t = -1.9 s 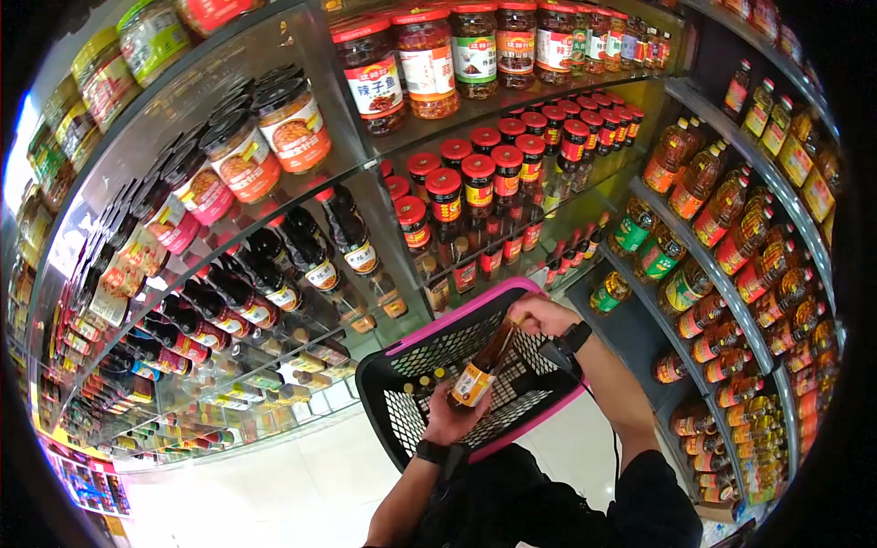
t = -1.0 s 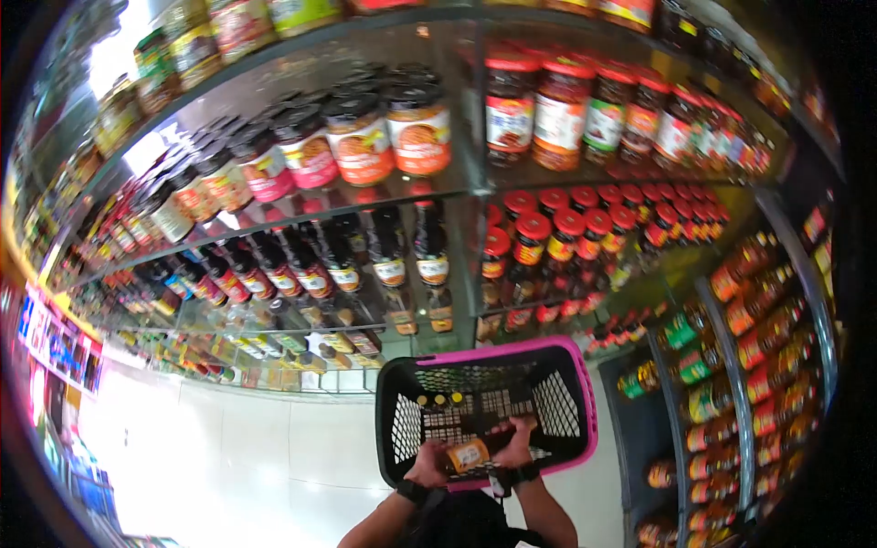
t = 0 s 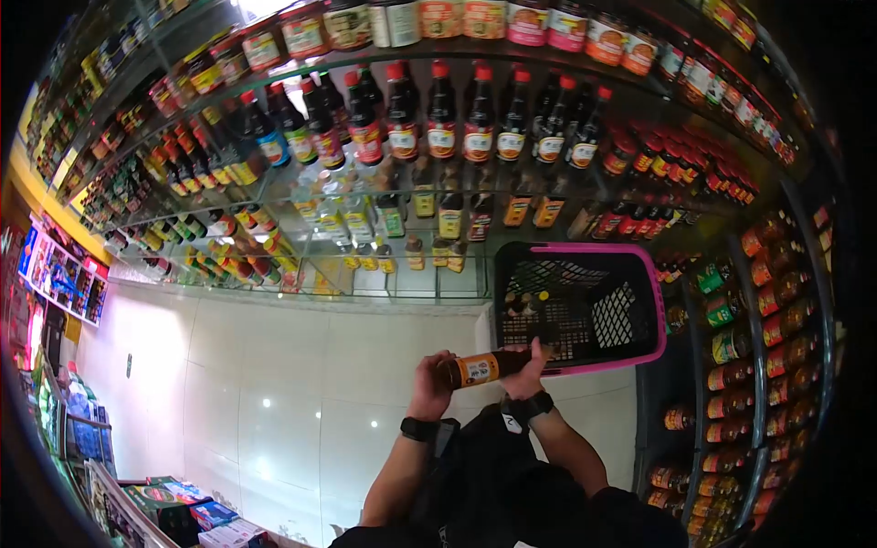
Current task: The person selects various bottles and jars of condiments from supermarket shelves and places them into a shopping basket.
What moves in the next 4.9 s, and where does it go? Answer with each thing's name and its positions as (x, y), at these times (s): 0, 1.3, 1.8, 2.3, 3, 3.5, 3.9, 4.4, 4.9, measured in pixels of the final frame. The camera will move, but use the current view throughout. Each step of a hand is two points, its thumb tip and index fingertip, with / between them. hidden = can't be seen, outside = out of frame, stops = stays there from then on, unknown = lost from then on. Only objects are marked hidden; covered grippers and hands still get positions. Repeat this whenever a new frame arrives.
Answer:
brown sauce bottle with orange label and gold cap: (486, 367) (276, 314) (205, 318) (162, 315) (135, 255) (124, 226) (124, 195) (133, 163) (136, 152)
left hand: (437, 353)/(447, 352) (238, 312)/(242, 305) (184, 322)/(191, 316) (150, 326)/(152, 313) (123, 255)/(131, 254) (116, 232)/(118, 230) (111, 202)/(114, 200) (125, 179)/(130, 179) (138, 164)/(141, 164)
right hand: (540, 332)/(526, 347) (284, 277)/(283, 283) (191, 278)/(191, 284) (148, 277)/(149, 279) (128, 221)/(129, 224) (104, 197)/(107, 198) (107, 162)/(111, 166) (106, 142)/(109, 143) (122, 133)/(125, 135)

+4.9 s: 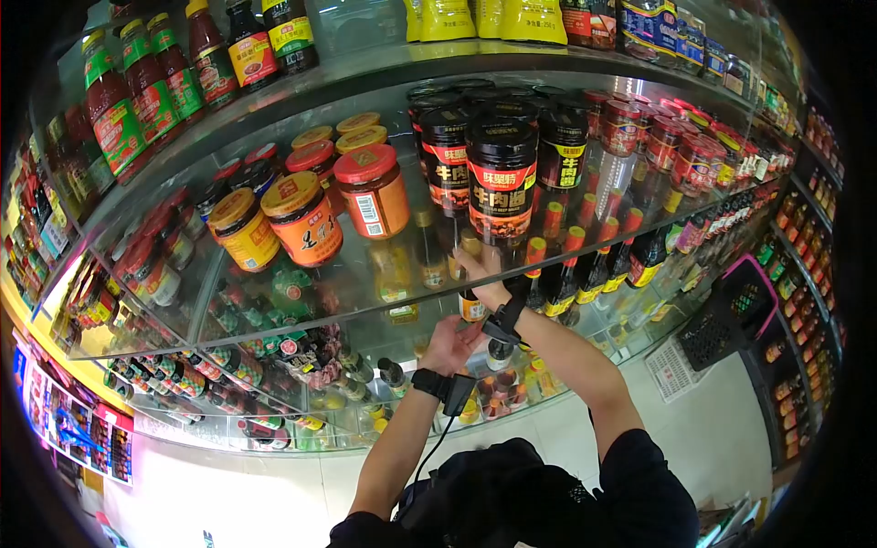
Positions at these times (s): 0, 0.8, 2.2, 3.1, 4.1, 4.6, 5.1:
brown sauce bottle with orange label and gold cap: (471, 288) (472, 277) (501, 288) hidden hidden hidden hidden
left hand: (458, 313)/(470, 311) (459, 305)/(468, 303) (535, 455)/(538, 452) (721, 398)/(723, 398) (746, 291)/(748, 291) (747, 283)/(749, 284) (746, 288)/(746, 291)
right hand: (456, 248)/(460, 252) (456, 254)/(463, 250) (604, 444)/(601, 443) (745, 430)/(744, 430) (772, 289)/(771, 289) (739, 276)/(738, 273) (719, 286)/(718, 286)

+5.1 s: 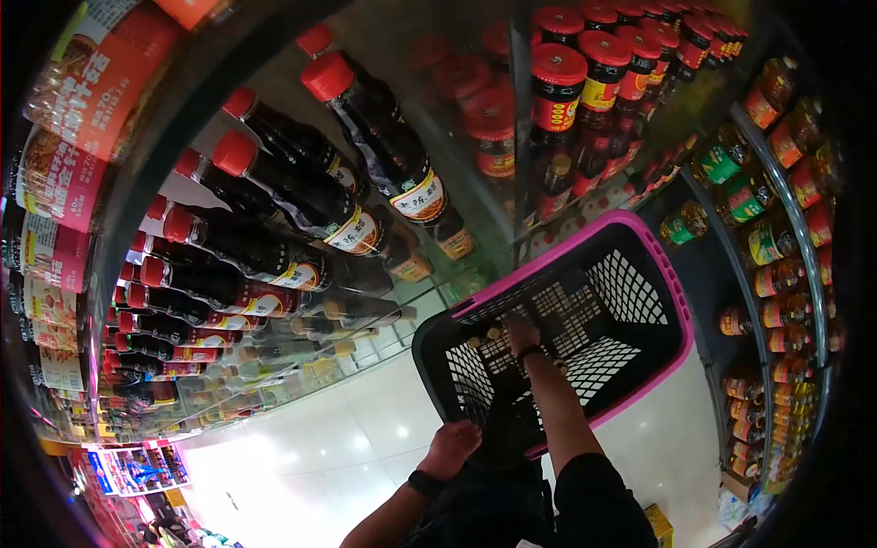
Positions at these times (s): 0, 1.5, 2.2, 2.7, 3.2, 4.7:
pale yellow bottle with yellow cap: hidden (509, 387) (573, 442) (625, 435) (698, 398) (710, 191)
left hand: (466, 428)/(474, 428) (488, 445)/(515, 435) (562, 491)/(582, 487) (642, 474)/(652, 469) (740, 402)/(742, 406) (734, 166)/(737, 162)
right hand: (509, 329)/(510, 325) (555, 382)/(549, 387) (639, 474)/(634, 480) (698, 454)/(693, 458) (764, 398)/(760, 406) (767, 152)/(764, 153)

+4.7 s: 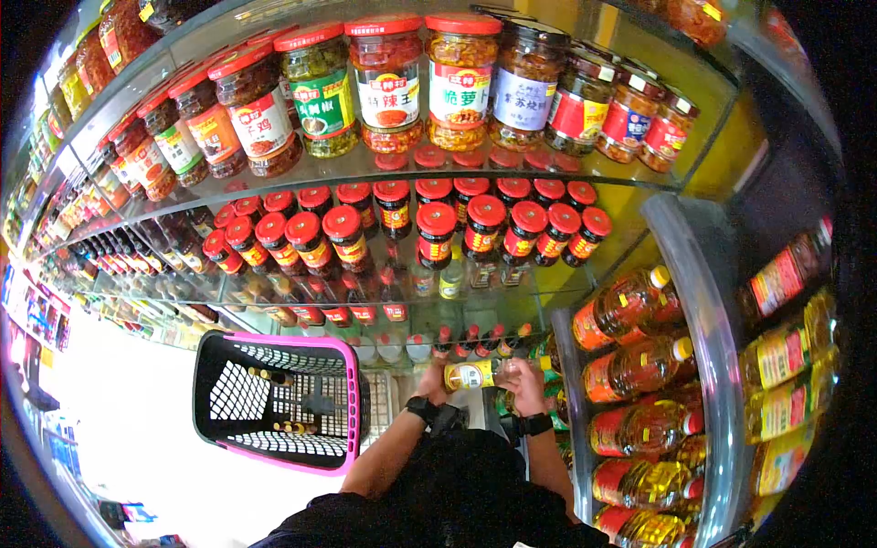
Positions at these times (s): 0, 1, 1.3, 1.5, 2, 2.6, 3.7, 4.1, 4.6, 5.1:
pale yellow bottle with yellow cap: (478, 374) (469, 307) (463, 302) (464, 300) (458, 289) (461, 311) stops
left hand: (449, 354)/(468, 354) (440, 295)/(459, 301) (437, 295)/(453, 299) (437, 291)/(450, 294) (441, 292)/(448, 292) (427, 315)/(435, 315) (376, 503)/(373, 515) (276, 510)/(277, 520) (200, 491)/(201, 499) (157, 431)/(157, 439)
right hand: (516, 361)/(512, 360) (461, 293)/(464, 284) (452, 288)/(454, 281) (450, 289)/(453, 281) (445, 286)/(452, 271) (473, 323)/(487, 303) (443, 518)/(449, 525) (351, 522)/(357, 529) (251, 479)/(258, 487) (218, 396)/(223, 394)

